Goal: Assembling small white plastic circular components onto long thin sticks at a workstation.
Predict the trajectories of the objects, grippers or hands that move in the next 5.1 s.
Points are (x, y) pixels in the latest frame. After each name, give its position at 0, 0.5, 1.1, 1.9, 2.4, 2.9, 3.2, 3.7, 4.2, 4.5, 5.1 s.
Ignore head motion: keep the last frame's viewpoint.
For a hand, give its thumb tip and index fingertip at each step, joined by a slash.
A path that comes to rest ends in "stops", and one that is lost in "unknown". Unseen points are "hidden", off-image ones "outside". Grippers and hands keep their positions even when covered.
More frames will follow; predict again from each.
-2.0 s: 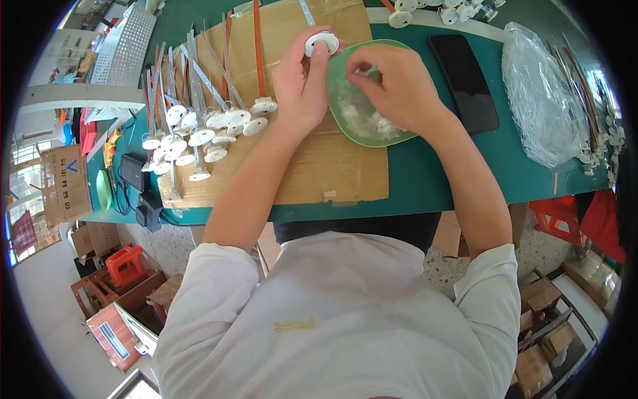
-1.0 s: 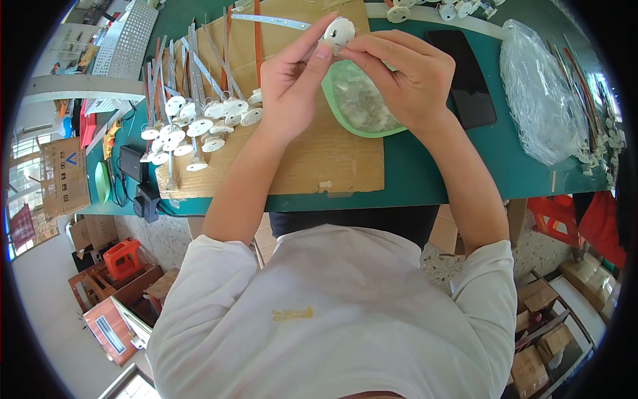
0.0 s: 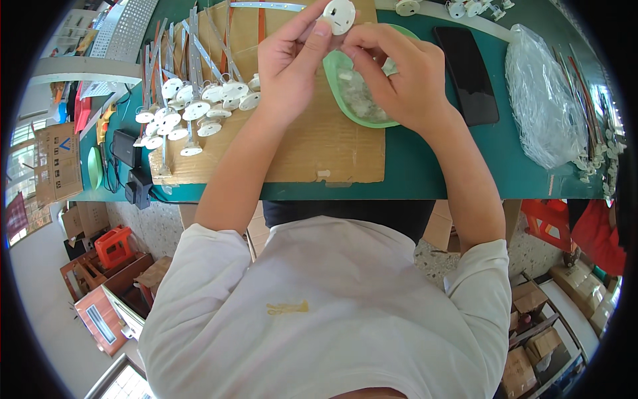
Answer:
LED stick with white round base: (338, 17) (345, 16) (342, 14) (346, 28) (333, 24) (147, 78) (154, 104) (142, 114) (131, 125) stops
LED stick with white round base: hidden hidden hidden hidden hidden hidden hidden hidden hidden outside (342, 16)
left hand: (318, 32)/(326, 7) (331, 40)/(334, 4) (327, 35)/outside (340, 50)/(340, 7) (331, 37)/(331, 4) (139, 85)/(145, 64) (148, 108)/(156, 95) outside outside outside (338, 34)/outside
right hand: (351, 50)/(349, 41) (360, 38)/(358, 26) (354, 44)/(349, 29) (361, 42)/(363, 32) (357, 48)/(347, 32) (360, 36)/(359, 21) (400, 17)/(404, 11) (381, 29)/(382, 25) (360, 52)/(366, 53) (358, 76)/(363, 71) (350, 86)/(345, 78)

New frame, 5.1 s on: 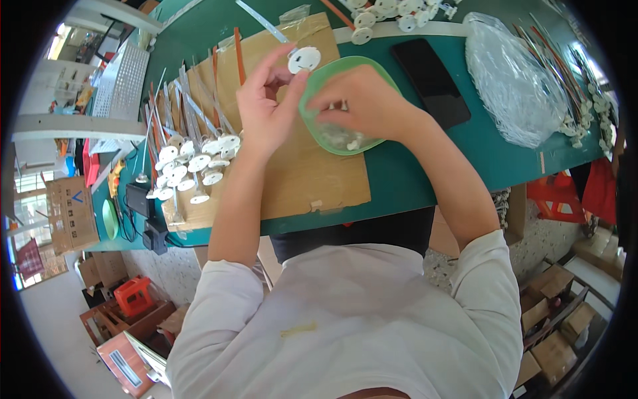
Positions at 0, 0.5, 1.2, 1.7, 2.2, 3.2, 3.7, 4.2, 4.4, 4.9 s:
LED stick with white round base: (303, 60) (290, 58) (296, 58) (292, 56) (312, 59) (318, 62) (255, 62) (157, 153) hidden hidden
left hand: (303, 77)/(292, 47) (288, 68)/(288, 46) (288, 74)/(288, 51) (289, 72)/(284, 48) (305, 80)/(306, 50) (312, 84)/(310, 55) (258, 81)/(245, 57) (157, 163)/(156, 148) (166, 118)/(164, 93) (357, 36)/(359, 20)
right hand: (324, 121)/(318, 114) (324, 83)/(326, 76) (318, 76)/(319, 65) (322, 71)/(323, 58) (326, 73)/(318, 68) (328, 75)/(326, 69) (332, 63)/(327, 54) (319, 81)/(318, 74) (320, 79)/(322, 75) (312, 96)/(309, 89)

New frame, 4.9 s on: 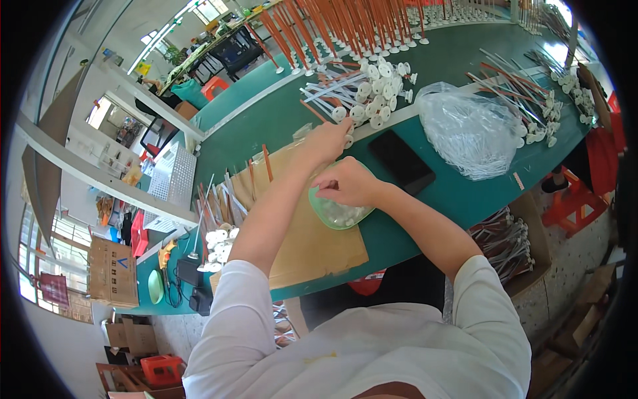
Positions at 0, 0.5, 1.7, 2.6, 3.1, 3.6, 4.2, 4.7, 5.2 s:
LED stick with white round base: (346, 140) (317, 144) (312, 160) (308, 159) (312, 162) (314, 162) (283, 185) (256, 215) hidden
left hand: (348, 142)/(348, 128) (306, 152)/(312, 135) (313, 177)/(308, 160) (310, 175)/(303, 163) (312, 170)/(307, 162) (315, 163)/(312, 157) (281, 185)/(281, 178) (262, 215)/(261, 207) (296, 179)/(288, 170)
right hand: (320, 192)/(317, 187) (328, 156)/(329, 150) (324, 170)/(320, 167) (326, 169)/(320, 162) (427, 167)/(429, 158) (444, 144)/(444, 149) (400, 172)/(415, 135) (397, 173)/(410, 130) (398, 173)/(409, 134)

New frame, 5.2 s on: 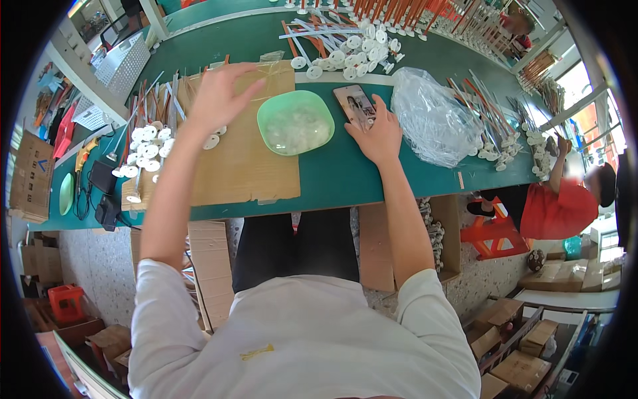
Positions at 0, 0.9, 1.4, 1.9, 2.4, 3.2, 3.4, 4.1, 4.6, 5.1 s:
LED stick with white round base: hidden hidden (280, 88) (275, 90) (276, 73) (277, 75) (275, 77) (251, 88) (249, 105) (228, 109)
left hand: (254, 92)/(248, 82) (286, 95)/(285, 83) (291, 99)/(288, 73) (289, 97)/(290, 87) (282, 87)/(287, 70) (279, 101)/(282, 80) (265, 102)/(267, 85) (239, 93)/(241, 79) (247, 101)/(244, 98) (236, 110)/(222, 116)
right hand: (350, 127)/(376, 98) (363, 29)/(366, 26) (291, 64)/(294, 67) (301, 113)/(306, 111) (301, 86)/(300, 82) (291, 93)/(290, 89) (280, 95)/(281, 90) (301, 85)/(303, 79) (306, 104)/(304, 99) (306, 105)/(307, 100)

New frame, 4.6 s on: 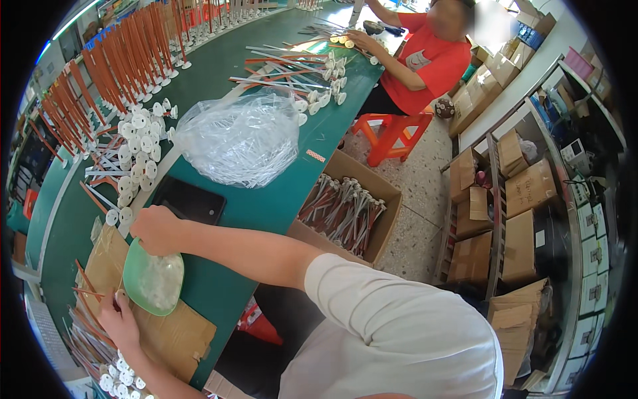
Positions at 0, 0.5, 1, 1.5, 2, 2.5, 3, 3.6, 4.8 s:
LED stick with white round base: (120, 298) (115, 316) (126, 342) stops
LED stick with white round base: (112, 216) (112, 216) (112, 216) (111, 217) (118, 264) (117, 278) (115, 277) (112, 273) (110, 277)
left hand: (118, 291)/(114, 290) (121, 305)/(119, 318) (126, 276)/(121, 263) (123, 268)/(107, 260) (124, 269)/(104, 255) (117, 273)/(112, 261) (110, 278)/(108, 260) (109, 278)/(105, 256) (115, 284)/(104, 262)
right hand: (148, 243)/(144, 239) (149, 244)/(146, 238) (141, 233)/(142, 226) (114, 213)/(105, 215) (118, 261)/(117, 257) (148, 267)/(147, 258) (145, 271)/(146, 263) (136, 267)/(134, 261) (121, 274)/(116, 270)

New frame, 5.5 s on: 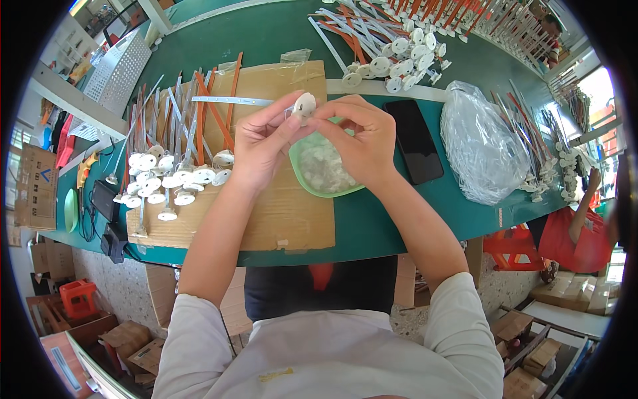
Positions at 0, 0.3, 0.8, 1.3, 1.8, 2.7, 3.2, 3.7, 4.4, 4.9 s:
LED stick with white round base: (304, 106) (303, 107) (307, 110) (306, 113) (298, 107) (259, 144) (240, 166) hidden hidden hidden
LED stick with white round base: (351, 81) (351, 81) (351, 81) (351, 81) (351, 81) (351, 81) (346, 78) (295, 111) (293, 103) (307, 108)
left hand: (294, 119)/(300, 90) (292, 123)/(299, 93) (300, 126)/(306, 93) (307, 130)/(305, 103) (298, 117)/(301, 95) (282, 119)/(271, 110) (317, 128)/(314, 92) (308, 118)/(307, 91) (296, 116)/(296, 81) (303, 120)/(307, 78)
right hand: (313, 123)/(316, 114) (313, 124)/(316, 116) (315, 127)/(313, 116) (320, 123)/(319, 117) (313, 125)/(308, 116) (358, 95)/(360, 81) (351, 79)/(351, 70) (323, 117)/(322, 108) (318, 118)/(317, 112) (326, 108)/(326, 102)

